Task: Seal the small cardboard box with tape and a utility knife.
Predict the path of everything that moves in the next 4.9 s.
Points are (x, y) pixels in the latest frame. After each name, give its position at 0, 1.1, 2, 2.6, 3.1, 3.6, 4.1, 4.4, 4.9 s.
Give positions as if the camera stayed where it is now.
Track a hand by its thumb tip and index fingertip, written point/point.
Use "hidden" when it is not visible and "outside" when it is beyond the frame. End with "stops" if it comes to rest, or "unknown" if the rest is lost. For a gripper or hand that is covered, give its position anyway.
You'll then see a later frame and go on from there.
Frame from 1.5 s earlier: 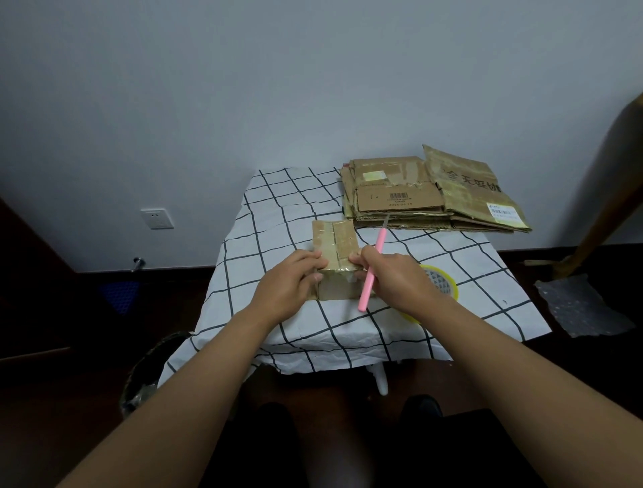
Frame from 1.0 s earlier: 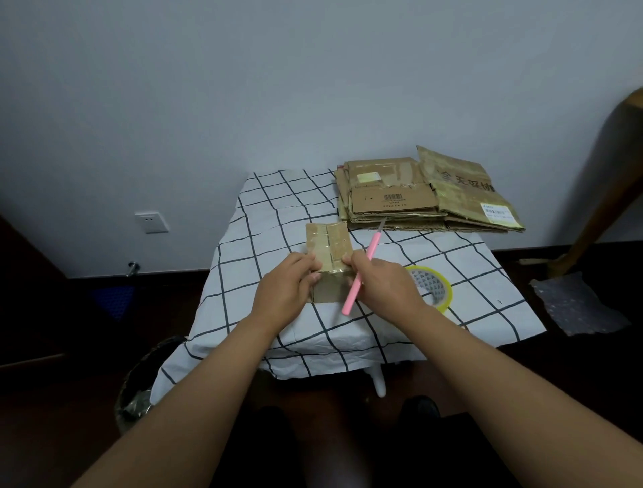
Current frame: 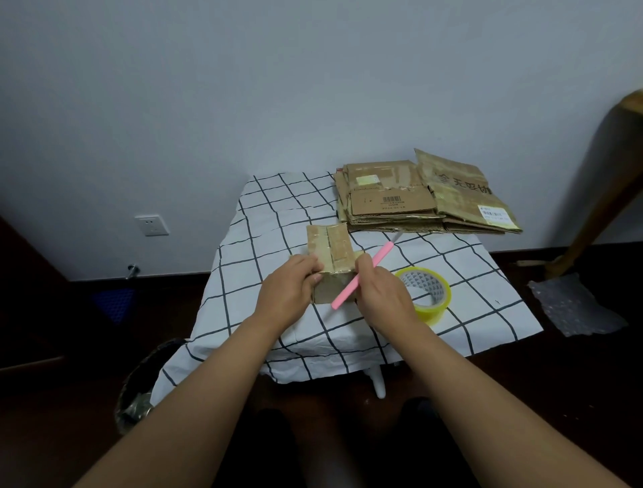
small cardboard box: (331, 263) (323, 272) (336, 276) (335, 275) (341, 274) (321, 279) stops
pink utility knife: (366, 272) (371, 249) (374, 269) (435, 281) (438, 301) (393, 274) (383, 277) stops
yellow tape roll: (421, 294) (421, 294) (421, 294) (418, 297) (424, 285) (364, 256) (355, 261) (355, 262) (352, 266)
left hand: (315, 273)/(320, 268) (296, 255)/(294, 240) (314, 256)/(316, 241) (331, 285)/(328, 270) (329, 295)/(334, 279) (351, 285)/(327, 248) (329, 270)/(326, 249) (321, 264)/(323, 248) (316, 259)/(333, 241)
right hand: (361, 281)/(360, 274) (352, 260)/(363, 250) (354, 283)/(367, 272) (403, 291)/(418, 282) (433, 318)/(424, 299) (371, 288)/(372, 273) (363, 292)/(359, 273) (365, 294)/(362, 276) (373, 299)/(362, 283)

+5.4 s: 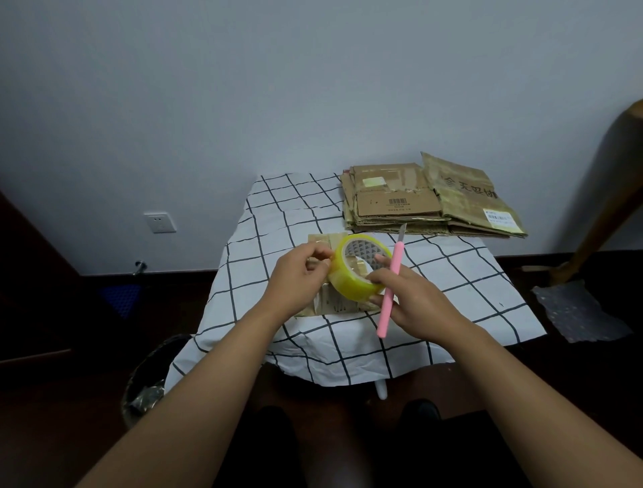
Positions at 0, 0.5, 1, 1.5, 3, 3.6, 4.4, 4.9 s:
pink utility knife: (392, 284) (390, 283) (388, 287) (390, 283) (383, 226) (373, 226) (372, 229) (379, 231)
yellow tape roll: (360, 267) (360, 266) (356, 270) (358, 266) (355, 248) (349, 249) stops
left hand: (324, 262)/(334, 256) (335, 272)/(333, 265) (340, 278)/(333, 255) (342, 279)/(335, 258) (332, 256)/(332, 242) (337, 243)/(325, 239) (320, 251)/(323, 243) (326, 260)/(324, 239)
right hand: (372, 297)/(368, 279) (370, 296)/(368, 281) (373, 300)/(366, 285) (371, 297)/(369, 282) (363, 234)/(380, 231) (354, 234)/(370, 229) (351, 237)/(369, 231) (352, 242)/(374, 235)

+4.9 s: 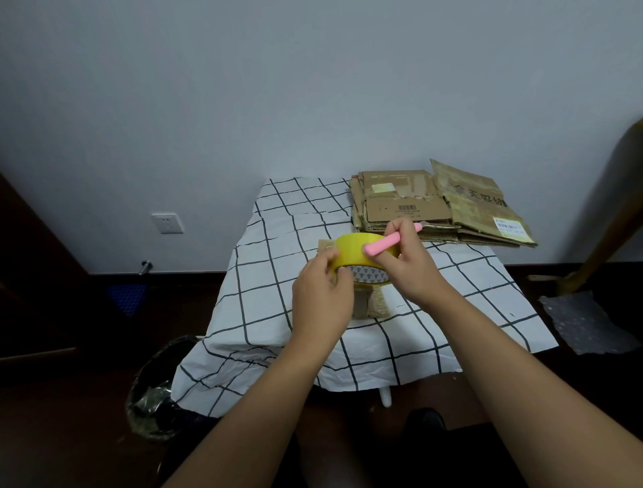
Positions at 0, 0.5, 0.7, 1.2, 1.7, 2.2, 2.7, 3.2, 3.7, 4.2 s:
pink utility knife: (393, 238) (393, 247) (391, 247) (391, 248) (391, 250) (391, 251) (395, 253) (397, 245) (397, 242) (418, 255)
yellow tape roll: (361, 259) (360, 262) (360, 262) (360, 261) (359, 261) (358, 261) (362, 265) (363, 263) (366, 260) (380, 253)
left hand: (339, 266)/(337, 245) (342, 266)/(336, 256) (337, 266)/(343, 266) (344, 264)/(335, 260) (343, 264)/(334, 256) (342, 266)/(335, 255) (336, 260)/(334, 250) (345, 257)/(352, 247) (350, 252)/(350, 261) (364, 270)/(354, 241)
right hand: (366, 249)/(388, 242) (360, 260)/(382, 249) (359, 259)/(379, 249) (357, 260)/(380, 250) (356, 261)/(381, 252) (357, 262)/(381, 253) (361, 266)/(383, 254) (368, 258)/(384, 249) (369, 255)/(386, 247) (384, 276)/(392, 255)

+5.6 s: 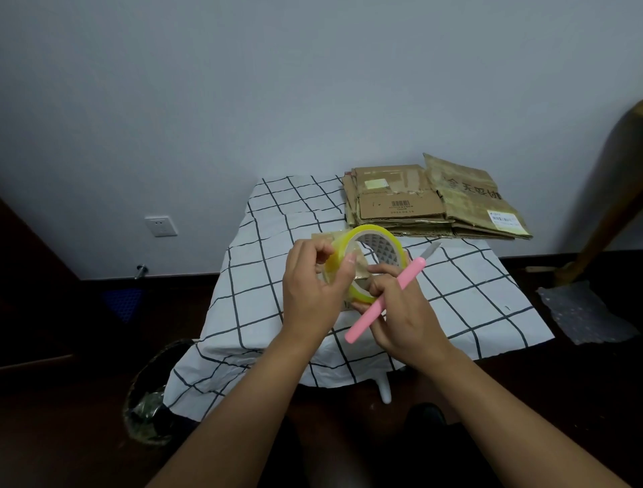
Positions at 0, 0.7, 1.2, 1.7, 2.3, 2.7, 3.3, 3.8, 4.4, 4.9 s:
pink utility knife: (390, 296) (386, 301) (398, 279) (394, 282) (390, 289) (390, 293) (389, 288) (390, 290) (391, 299) (384, 298)
yellow tape roll: (368, 264) (360, 269) (368, 246) (366, 253) (365, 258) (365, 261) (363, 256) (367, 257) (366, 269) (361, 266)
left hand: (350, 255)/(335, 252) (349, 263)/(332, 253) (351, 275)/(341, 263) (346, 274)/(340, 248) (342, 275)/(342, 256) (344, 279)/(349, 282) (343, 278)/(348, 277) (343, 269)/(348, 256) (339, 294)/(349, 298) (345, 268)/(353, 270)
right hand: (361, 300)/(373, 293) (352, 306)/(368, 297) (365, 289)/(378, 274) (359, 289)/(377, 278) (353, 294)/(372, 284) (353, 296)/(373, 286) (353, 295)/(373, 284) (356, 296)/(377, 285) (359, 308)/(377, 295) (352, 304)/(373, 293)

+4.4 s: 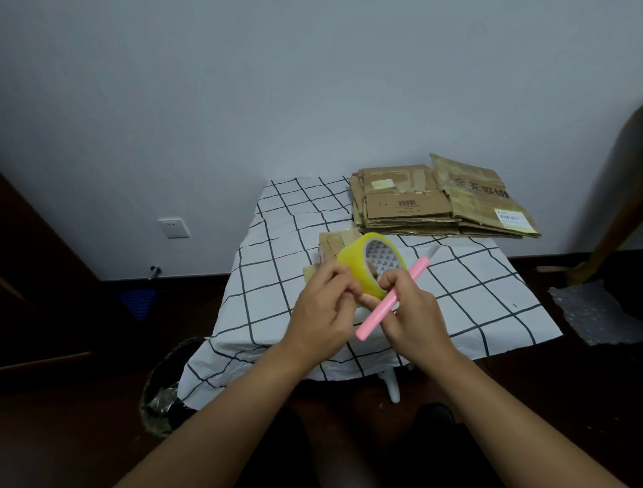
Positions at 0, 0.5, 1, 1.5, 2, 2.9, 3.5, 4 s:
pink utility knife: (396, 294) (389, 294) (394, 294) (393, 295) (398, 287) (417, 258) (434, 253) (416, 247)
yellow tape roll: (372, 266) (367, 262) (373, 263) (372, 262) (372, 259) (387, 270) (392, 266) (413, 267)
left hand: (345, 290)/(355, 293) (351, 264)/(359, 267) (363, 266)/(371, 260) (363, 270)/(372, 256) (346, 271)/(330, 235) (359, 253)/(358, 262) (347, 245)/(353, 255) (329, 259)/(336, 267)
right hand: (365, 303)/(382, 291) (358, 300)/(378, 288) (363, 300)/(385, 288) (363, 300)/(385, 290) (363, 294)/(386, 283) (385, 266)/(399, 261) (393, 280)/(403, 240) (409, 265)/(391, 237)

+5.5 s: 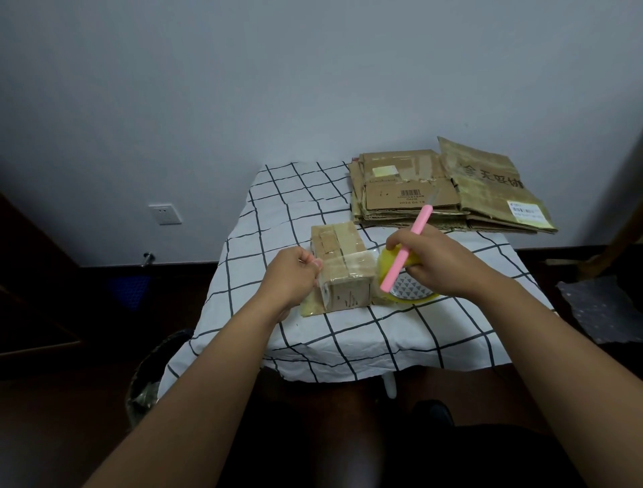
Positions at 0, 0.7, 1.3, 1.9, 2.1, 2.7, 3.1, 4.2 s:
pink utility knife: (407, 248) (406, 259) (411, 260) (451, 262) (453, 261) (454, 223) (436, 214) (412, 228)
yellow tape roll: (407, 275) (406, 288) (398, 293) (438, 293) stops
left hand: (317, 259)/(318, 268) (321, 270)/(318, 258) (334, 292)/(360, 269) (339, 297)/(354, 266) (336, 298)/(356, 265) (348, 302)/(360, 268) (345, 300)/(354, 263) (344, 299)/(354, 265)
right hand: (408, 264)/(388, 250) (409, 278)/(388, 263) (401, 284)/(394, 261) (449, 279)/(440, 261) (457, 274)/(442, 261) (424, 231)/(440, 229) (411, 211)/(397, 224) (388, 235)/(388, 245)

